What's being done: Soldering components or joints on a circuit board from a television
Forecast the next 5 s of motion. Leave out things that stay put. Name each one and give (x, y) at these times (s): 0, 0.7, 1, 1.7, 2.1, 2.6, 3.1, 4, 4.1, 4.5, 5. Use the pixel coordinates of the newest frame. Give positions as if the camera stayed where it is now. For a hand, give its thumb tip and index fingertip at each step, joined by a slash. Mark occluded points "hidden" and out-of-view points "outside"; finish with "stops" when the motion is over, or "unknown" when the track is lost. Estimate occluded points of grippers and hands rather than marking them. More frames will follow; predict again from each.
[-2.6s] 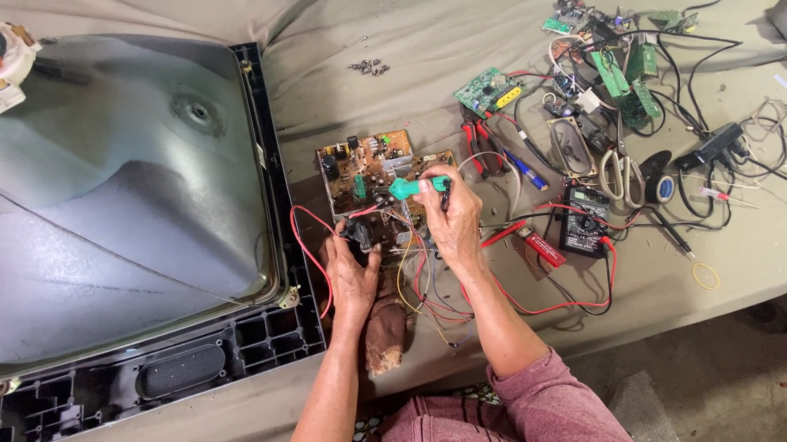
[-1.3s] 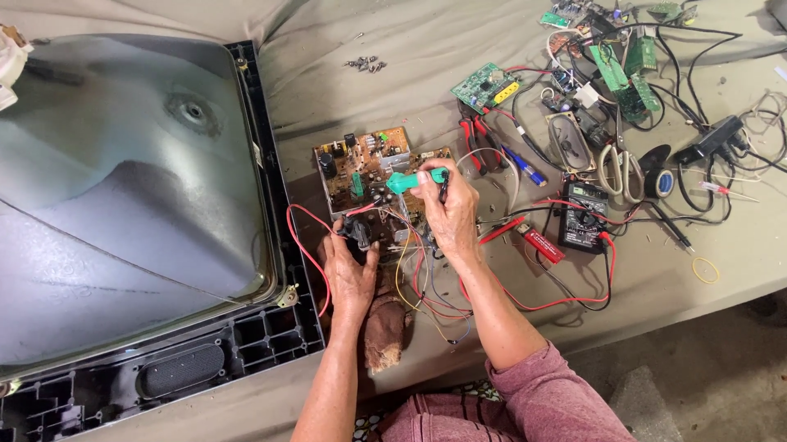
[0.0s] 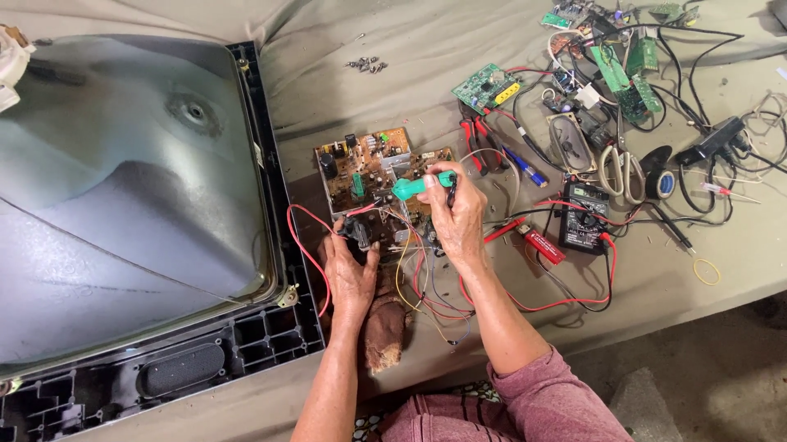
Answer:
green soldering iron: (413, 187) (410, 186) (427, 182) (399, 160) (406, 150) (419, 131) (413, 138) stops
right hand: (433, 178)/(429, 176) (426, 173)/(426, 172) (454, 170)/(445, 165) (426, 156)/(420, 150) (433, 139)/(433, 135) (451, 114)/(451, 113) (437, 127)/(438, 123) stops

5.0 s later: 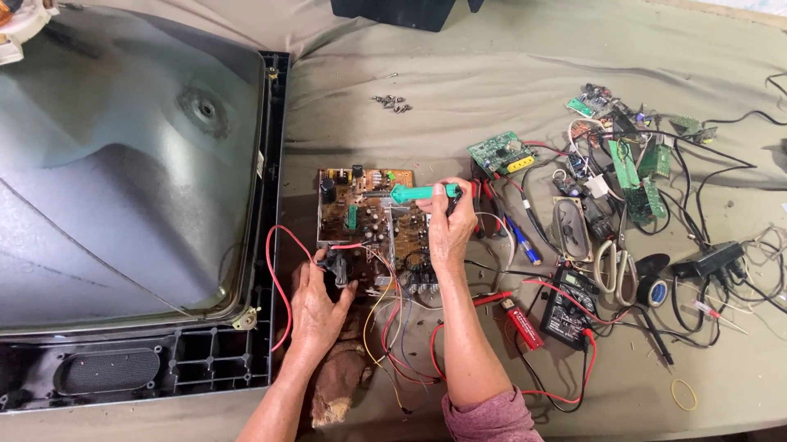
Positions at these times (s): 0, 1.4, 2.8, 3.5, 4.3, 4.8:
right hand: (441, 188)/(440, 185) (434, 190)/(431, 188) (436, 188)/(432, 185) (444, 185)/(439, 184) (463, 186)/(457, 183) (442, 187)/(434, 188)

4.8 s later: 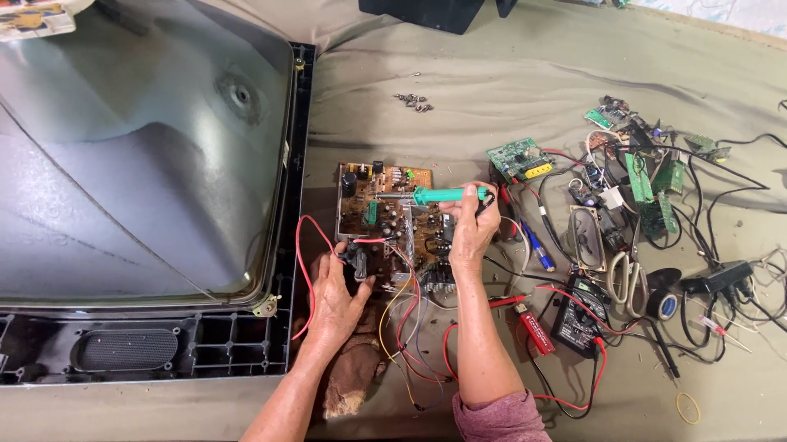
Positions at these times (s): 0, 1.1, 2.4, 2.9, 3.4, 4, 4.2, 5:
green soldering iron: (434, 195) (426, 196) (422, 196) (421, 196) (425, 198) (442, 198) (457, 199) (458, 198)
right hand: (472, 188)/(463, 189) (463, 189)/(454, 189) (456, 190)/(450, 189) (455, 190)/(447, 189) (460, 189)/(452, 189) (479, 188)/(469, 188) (492, 192)/(486, 189) (482, 193)/(480, 190)

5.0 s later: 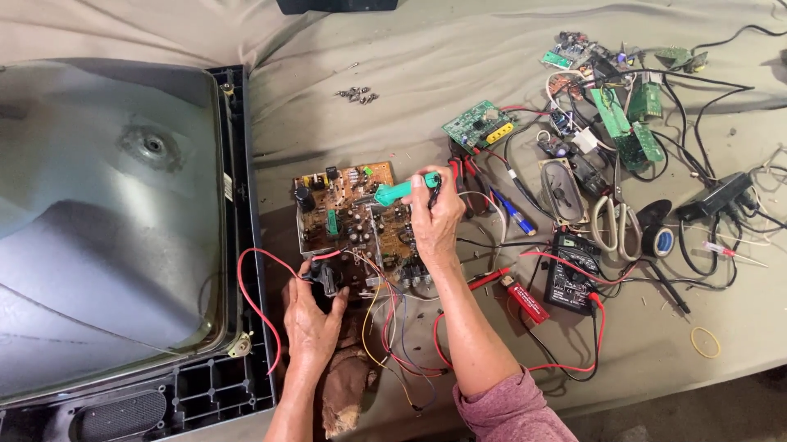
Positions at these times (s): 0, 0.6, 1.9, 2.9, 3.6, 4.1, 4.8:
green soldering iron: (396, 192) (389, 192) (380, 196) (393, 191) (371, 231) (359, 246) (350, 244)
right hand: (417, 180)/(418, 176) (414, 180)/(415, 177) (405, 182)/(403, 182) (423, 177)/(420, 174) (387, 240)/(389, 228) (366, 260)/(370, 245) (351, 260)/(352, 245)

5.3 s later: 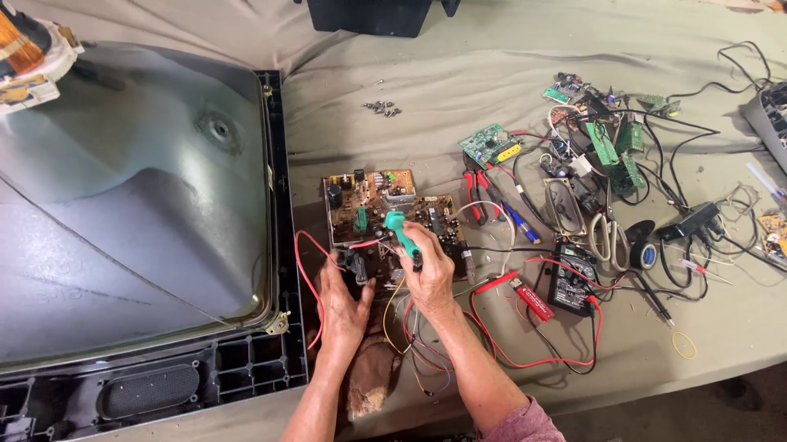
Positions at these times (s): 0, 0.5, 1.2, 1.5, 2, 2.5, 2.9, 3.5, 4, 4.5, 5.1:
green soldering iron: (400, 230) (428, 228) (372, 221) (358, 210) (364, 202) stops
left hand: (373, 282)/(335, 248) (385, 312)/(371, 277) (385, 219)/(380, 210) (369, 206)/(363, 200) (373, 199)/(366, 190) stops
right hand: (396, 246)/(400, 231) (428, 247)/(433, 231) (467, 232)/(456, 191) (461, 209)/(460, 194) (452, 211)/(450, 198) (406, 234)/(411, 227) stops

